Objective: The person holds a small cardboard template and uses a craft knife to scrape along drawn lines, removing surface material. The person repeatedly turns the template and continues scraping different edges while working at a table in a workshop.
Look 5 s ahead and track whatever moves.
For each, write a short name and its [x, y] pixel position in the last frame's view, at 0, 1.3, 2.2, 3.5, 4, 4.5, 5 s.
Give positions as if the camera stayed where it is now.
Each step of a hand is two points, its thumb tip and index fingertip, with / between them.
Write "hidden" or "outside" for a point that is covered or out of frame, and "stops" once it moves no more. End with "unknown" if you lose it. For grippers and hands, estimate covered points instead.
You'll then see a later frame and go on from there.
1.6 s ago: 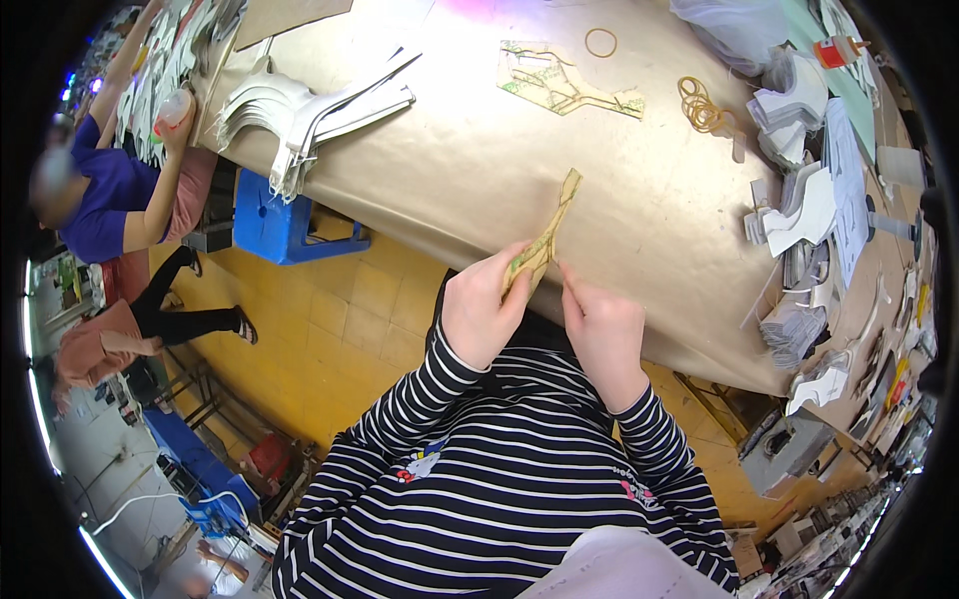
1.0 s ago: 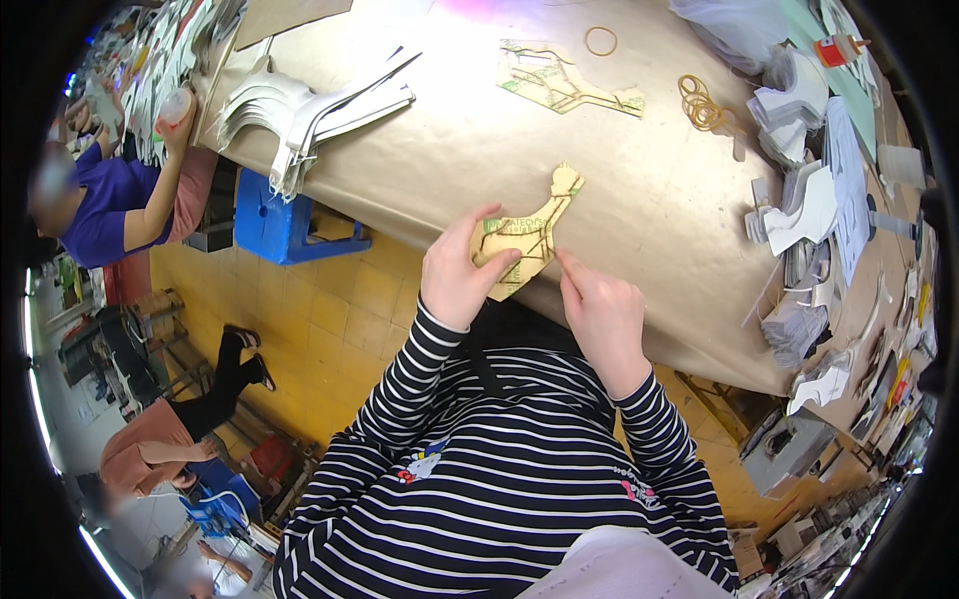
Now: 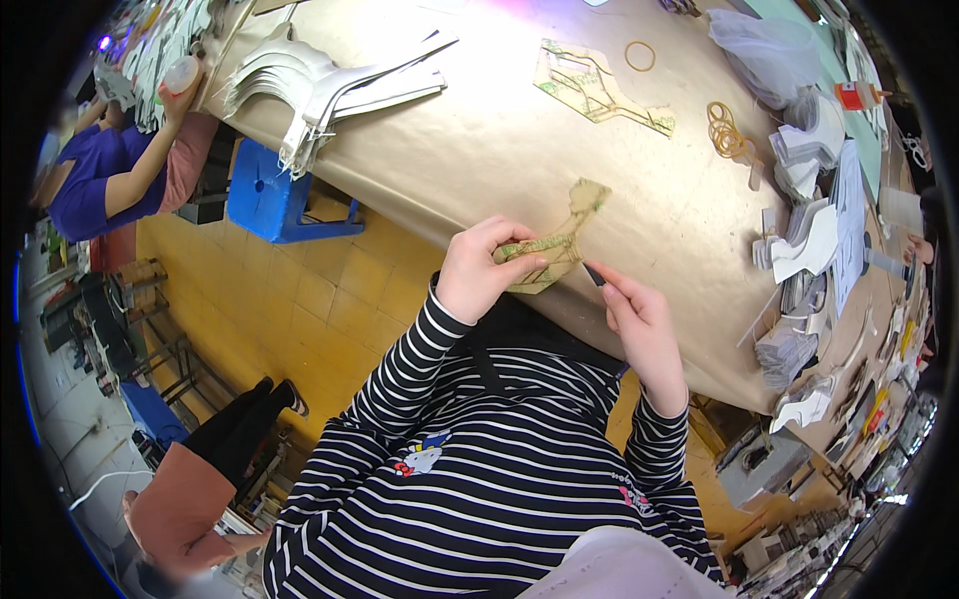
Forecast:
yellow slotted cardboard template: [550, 253] [529, 241] [588, 262] stops
purple craft knife: [595, 277] [536, 261] hidden hidden hidden hidden hidden
left hand: [538, 261]/[530, 239] [527, 256]/[515, 263] [564, 296]/[557, 264] [568, 289]/[561, 261] stops
right hand: [602, 291]/[588, 267] [551, 290]/[551, 264] [585, 337]/[596, 310] [581, 322]/[604, 283] [585, 322]/[605, 283] [585, 320]/[604, 281] [582, 314]/[605, 276]

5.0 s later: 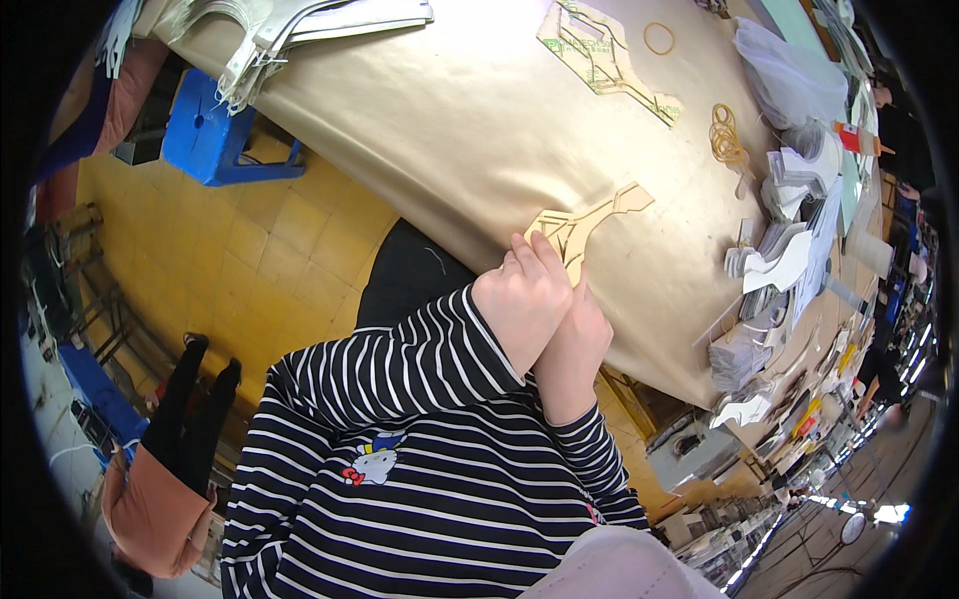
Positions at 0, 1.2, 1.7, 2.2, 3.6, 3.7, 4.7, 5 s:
yellow slotted cardboard template: [563, 240] [566, 243] [585, 256] [594, 297] [593, 284] [593, 283] [596, 271] [586, 268]
left hand: [530, 266]/[531, 232] [528, 281]/[529, 236] [545, 303]/[550, 240] [584, 300]/[592, 267] [562, 299]/[565, 241] [559, 313]/[560, 240] [543, 317]/[545, 233] [539, 316]/[541, 229]
right hand: [542, 295]/[572, 258] [546, 294]/[572, 256] [548, 292]/[569, 261] [558, 324]/[580, 285] [586, 305]/[604, 272] [588, 304]/[607, 271] [597, 297]/[612, 271] [593, 297]/[606, 271]

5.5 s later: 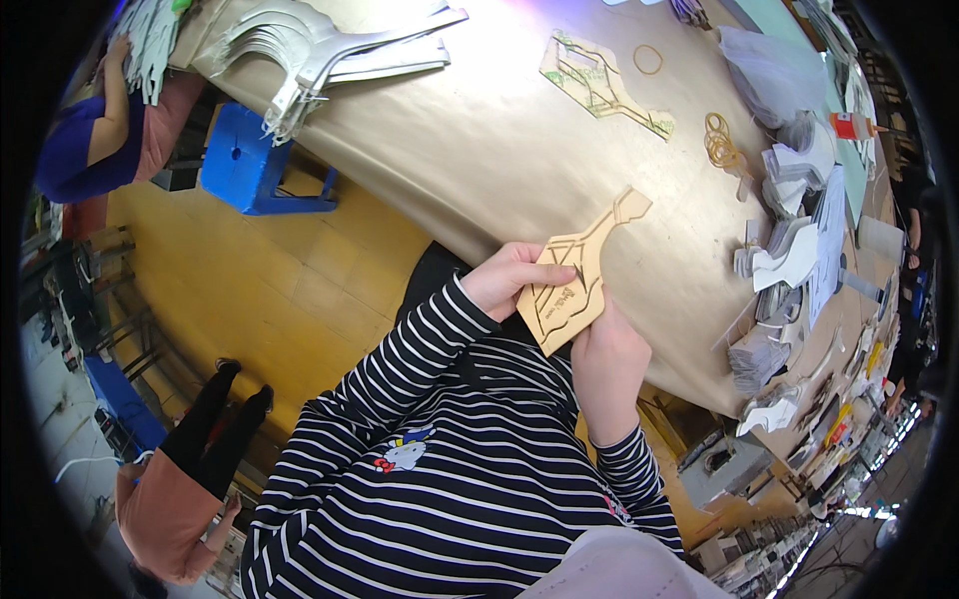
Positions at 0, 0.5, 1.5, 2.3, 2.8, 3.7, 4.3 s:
yellow slotted cardboard template: [569, 280] [555, 278] [549, 280] stops
left hand: [570, 267]/[584, 265] [553, 272]/[568, 269] [549, 277]/[561, 275] stops
right hand: [586, 313]/[592, 274] [581, 310]/[581, 279] [565, 318]/[568, 287] [552, 303]/[562, 273] [557, 304]/[564, 277] stops

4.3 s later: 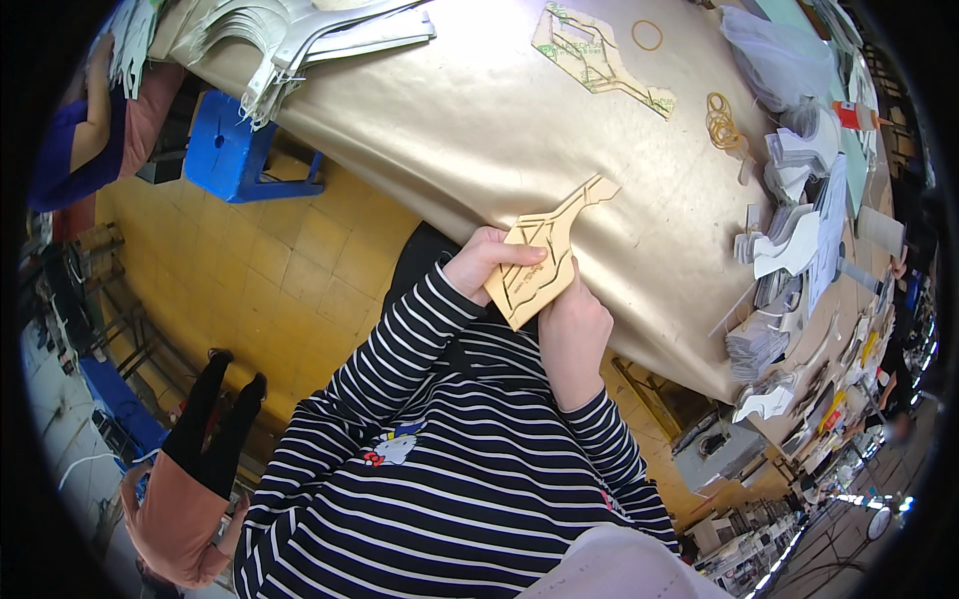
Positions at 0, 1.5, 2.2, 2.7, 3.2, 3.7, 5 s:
yellow slotted cardboard template: [538, 258] hidden [542, 256] [531, 227] [568, 233] [563, 269] [551, 298]
purple craft knife: hidden hidden hidden [565, 291] [640, 263] hidden hidden
right hand: [555, 285]/[559, 260] [552, 285]/[559, 257] [552, 291]/[562, 261] [568, 295]/[569, 278] [609, 249]/[596, 229] [578, 282]/[572, 267] [556, 319]/[562, 323]

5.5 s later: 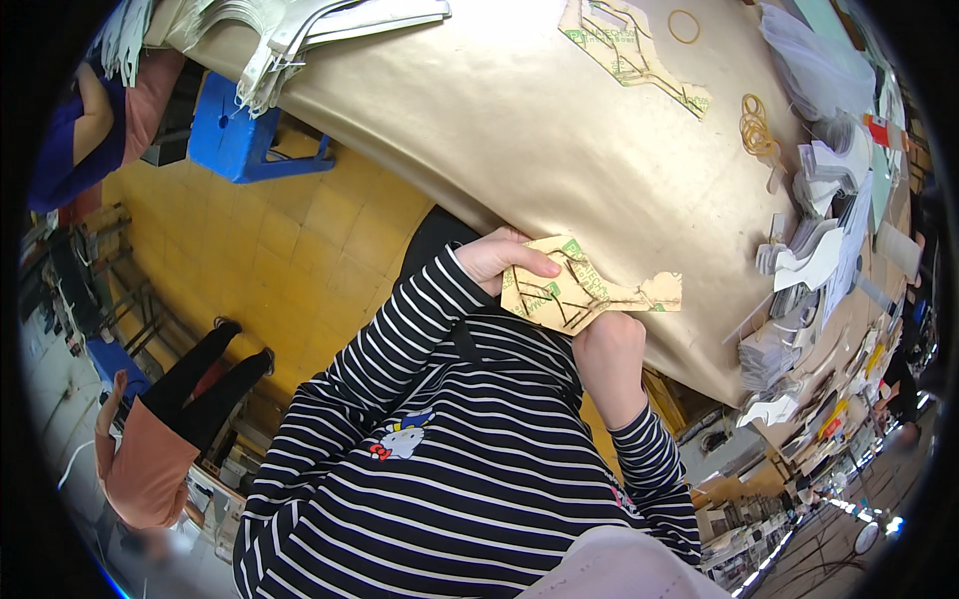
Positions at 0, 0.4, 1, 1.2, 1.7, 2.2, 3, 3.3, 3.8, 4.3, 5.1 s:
yellow slotted cardboard template: [565, 288] [565, 284] [565, 287] [564, 286] [562, 281] [560, 284] [559, 278] [562, 275] [560, 274] [567, 245] [624, 194]
purple craft knife: hidden hidden hidden hidden hidden hidden hidden hidden hidden [584, 294] [657, 228]
left hand: [555, 270]/[571, 254] [557, 268]/[570, 255] [556, 271]/[570, 257] [555, 269]/[568, 258] [553, 264]/[566, 257] [552, 262]/[565, 258] [549, 260]/[563, 258] [550, 257]/[562, 257] [551, 257]/[562, 257] [545, 233]/[570, 227] [616, 214]/[619, 182]
right hand: [578, 317]/[583, 333] [572, 314]/[570, 307] [570, 316]/[571, 317] [564, 307]/[567, 311] [556, 299]/[556, 299] [567, 311]/[568, 317] [569, 307]/[570, 318] [557, 298]/[555, 301] [567, 299]/[565, 306] [600, 311]/[595, 300] [642, 204]/[657, 190]

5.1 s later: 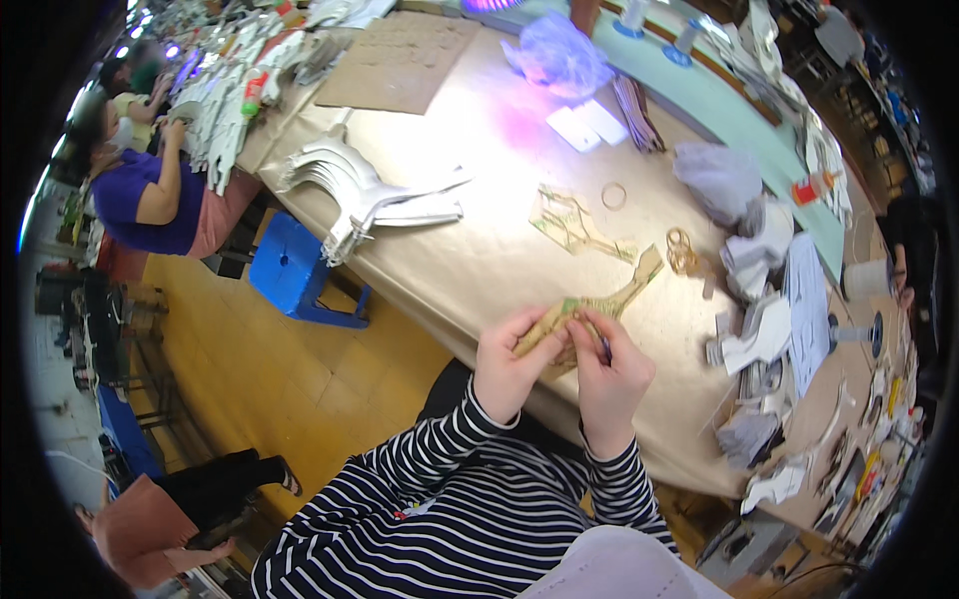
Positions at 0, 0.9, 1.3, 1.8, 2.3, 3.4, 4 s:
yellow slotted cardboard template: [566, 320] [577, 308] [584, 333] [582, 332] [554, 304] [543, 308] [545, 314]
purple craft knife: [602, 344] [641, 345] [603, 344] [650, 336] [642, 339] [596, 361] [596, 361]
left hand: [561, 333]/[563, 314] [545, 311]/[553, 299] [577, 343]/[579, 325] [558, 329]/[565, 312] [525, 305]/[528, 285] [536, 342]/[542, 323] [543, 298]/[535, 277]
right hand: [579, 325]/[587, 314] [609, 329]/[617, 322] [592, 332]/[597, 319] [601, 327]/[626, 310] [619, 332]/[627, 321] [713, 404]/[727, 395] [684, 384]/[691, 372]

